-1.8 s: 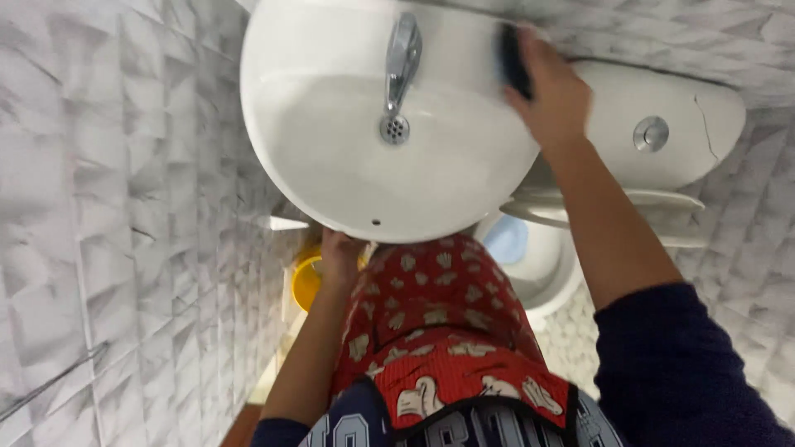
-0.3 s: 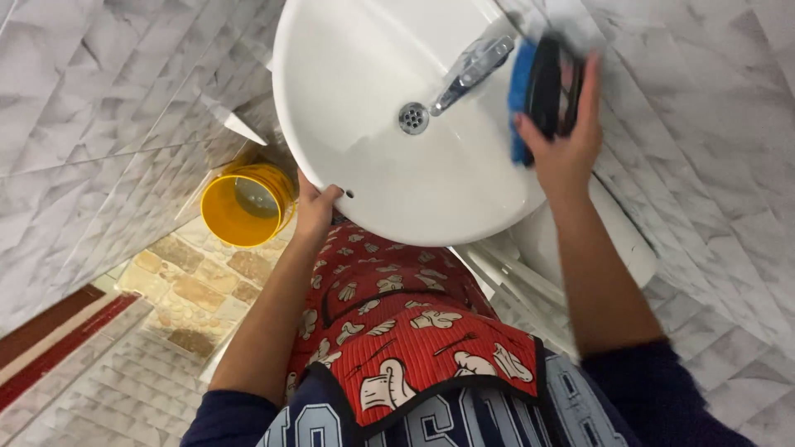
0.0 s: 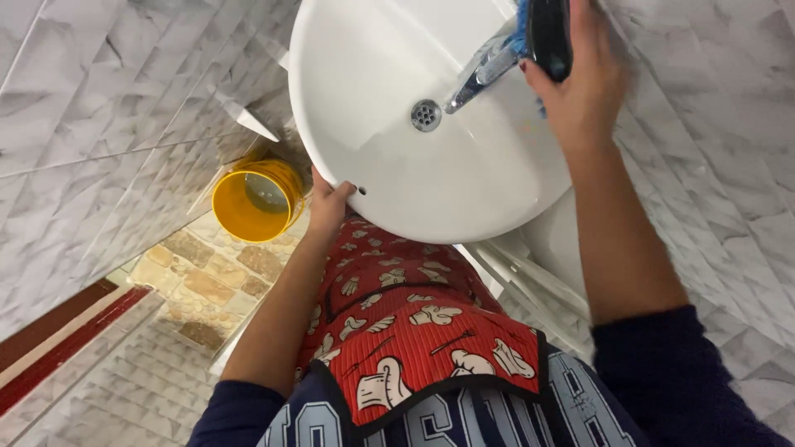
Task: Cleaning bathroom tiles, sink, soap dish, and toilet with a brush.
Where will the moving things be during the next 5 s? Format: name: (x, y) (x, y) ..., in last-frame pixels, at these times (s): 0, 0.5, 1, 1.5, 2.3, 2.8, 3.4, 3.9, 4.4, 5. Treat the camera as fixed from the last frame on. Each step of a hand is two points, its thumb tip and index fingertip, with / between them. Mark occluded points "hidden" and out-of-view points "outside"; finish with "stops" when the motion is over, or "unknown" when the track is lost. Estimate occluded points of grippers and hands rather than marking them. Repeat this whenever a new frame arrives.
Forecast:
black scrub brush with blue bristles: (544, 37) (516, 106) (507, 101) (492, 133) (487, 120) (433, 113) (427, 84) (425, 74) (442, 145) (440, 157)
left hand: (350, 191)/(325, 159) (350, 191)/(334, 159) (348, 192)/(339, 172) (347, 191)/(340, 170) (346, 192)/(336, 172) (342, 186)/(332, 161) (347, 189)/(334, 165) (347, 185)/(331, 156) (349, 185)/(332, 156) (349, 182)/(337, 162)
right hand: (504, 94)/(530, 22) (481, 118)/(564, 97) (481, 107)/(558, 90) (466, 139)/(550, 106) (468, 135)/(545, 112) (450, 132)/(449, 110) (418, 70)/(414, 62) (424, 74)/(426, 72) (433, 159)/(449, 153) (455, 127)/(441, 125)

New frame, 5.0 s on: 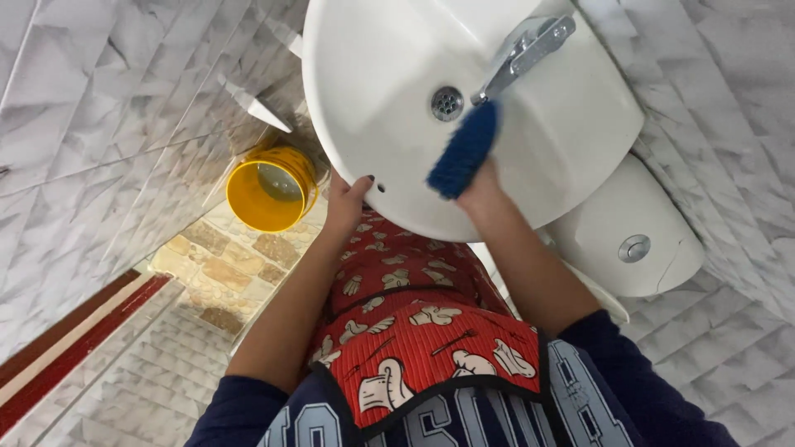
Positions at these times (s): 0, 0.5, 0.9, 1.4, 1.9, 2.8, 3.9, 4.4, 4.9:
black scrub brush with blue bristles: (463, 150) (460, 171) (446, 164) (442, 102) (449, 123) (435, 65) (349, 133) (420, 120) (355, 80)
right hand: (480, 118)/(465, 115) (467, 147)/(463, 150) (449, 145)/(461, 142) (448, 105)/(449, 121) (434, 111)/(431, 120) (421, 54)/(412, 55) (376, 76)/(373, 66) (398, 144)/(432, 99) (363, 108)/(389, 52)

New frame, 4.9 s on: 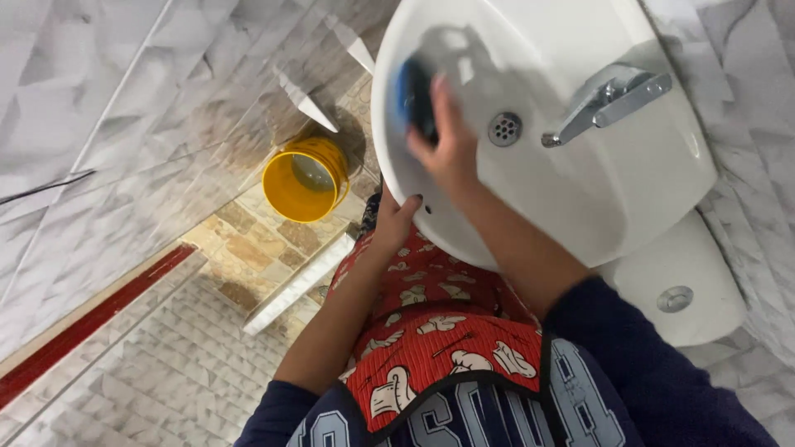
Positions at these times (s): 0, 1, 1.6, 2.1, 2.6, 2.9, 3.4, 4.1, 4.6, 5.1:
black scrub brush with blue bristles: (419, 104) (404, 215) (469, 223) (587, 225) (571, 191) (573, 194) (637, 169) (603, 173) (664, 109) (675, 97)
left hand: (416, 201)/(403, 169) (357, 195)/(389, 164) (390, 171)/(405, 171) (407, 193)/(403, 174) stops
right hand: (422, 131)/(458, 82) (419, 226)/(385, 185) (445, 230)/(462, 168) (556, 249)/(557, 196) (552, 205)/(530, 171) (568, 214)/(544, 181) (614, 194)/(689, 154) (593, 202)/(591, 164) (634, 139)/(658, 97) (638, 130)/(663, 97)

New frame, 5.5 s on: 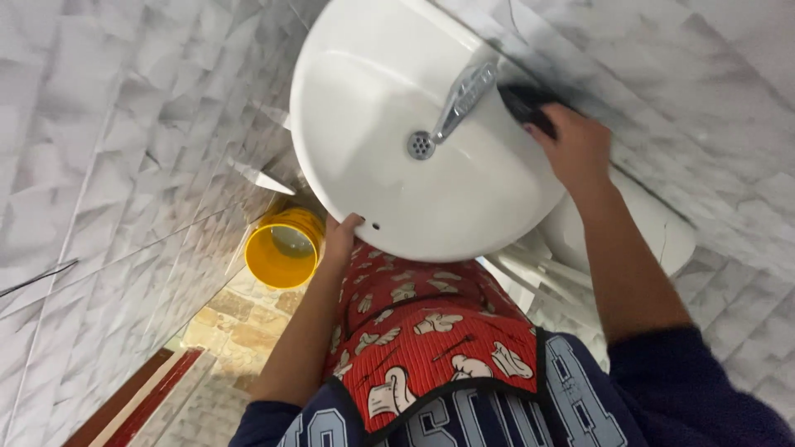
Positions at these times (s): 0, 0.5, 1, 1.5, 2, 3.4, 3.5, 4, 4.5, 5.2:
black scrub brush with blue bristles: (532, 109) (411, 87) (392, 39) (338, 4) outside outside outside outside outside (334, 86)
left hand: (358, 219)/(357, 206) (362, 221)/(355, 207) (366, 222)/(350, 197) (365, 223)/(350, 197) (365, 220)/(353, 198) (225, 75)/(231, 40) (218, 69)/(222, 32) (229, 55)/(219, 15) (233, 76)/(230, 40) (236, 119)/(233, 88)
right hand: (527, 133)/(538, 114) (413, 102)/(421, 72) (400, 79)/(409, 53) (340, 50)/outside (389, 27)/outside outside outside outside outside (324, 84)/(329, 15)

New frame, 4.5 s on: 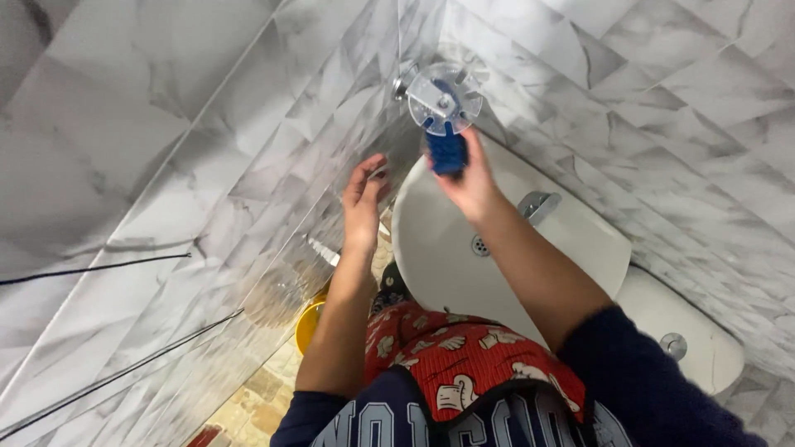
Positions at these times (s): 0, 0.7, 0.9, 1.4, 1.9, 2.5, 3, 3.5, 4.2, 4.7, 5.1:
black scrub brush with blue bristles: (446, 134) (465, 194) (470, 186) (401, 266) hidden hidden hidden hidden hidden outside hidden
left hand: (377, 181)/(379, 158) (364, 208)/(366, 187) (359, 216)/(363, 198) (318, 299)/(314, 278) (274, 320)/(280, 302) (253, 321)/(256, 301) (160, 389)/(145, 361) unknown
right hand: (459, 129)/(438, 130) (462, 193)/(468, 153) (463, 200)/(492, 133) (424, 326)/(522, 171) unknown

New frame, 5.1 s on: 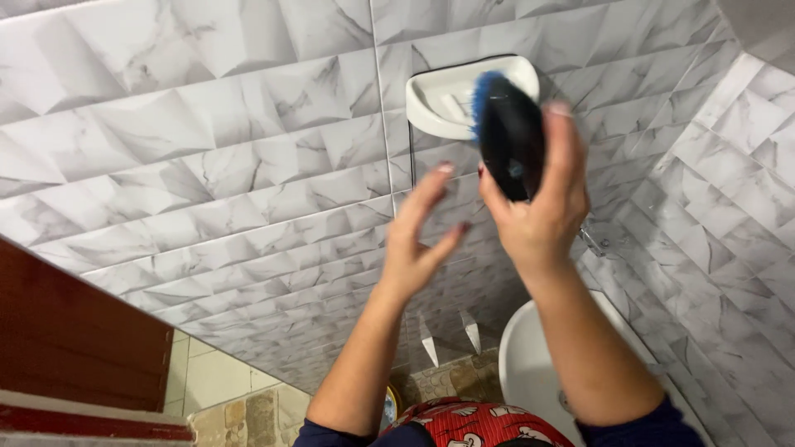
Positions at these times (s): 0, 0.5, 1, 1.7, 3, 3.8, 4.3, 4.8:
black scrub brush with blue bristles: (508, 134) (564, 97) (415, 114) (557, 105) (514, 72) (545, 74) (560, 277) outside
left hand: (470, 239)/(457, 180) (355, 194)/(339, 166) (364, 168)/(359, 111) (381, 160)/(384, 94) (383, 167)/(379, 89) (382, 158)/(385, 87) (439, 210)/(415, 171) (605, 372)/(615, 345)
right hand: (485, 164)/(599, 114) (523, 133)/(610, 80) (429, 158)/(426, 118) (497, 139)/(564, 63) (499, 114)/outside (513, 125)/(526, 27) (601, 281)/(611, 248) outside

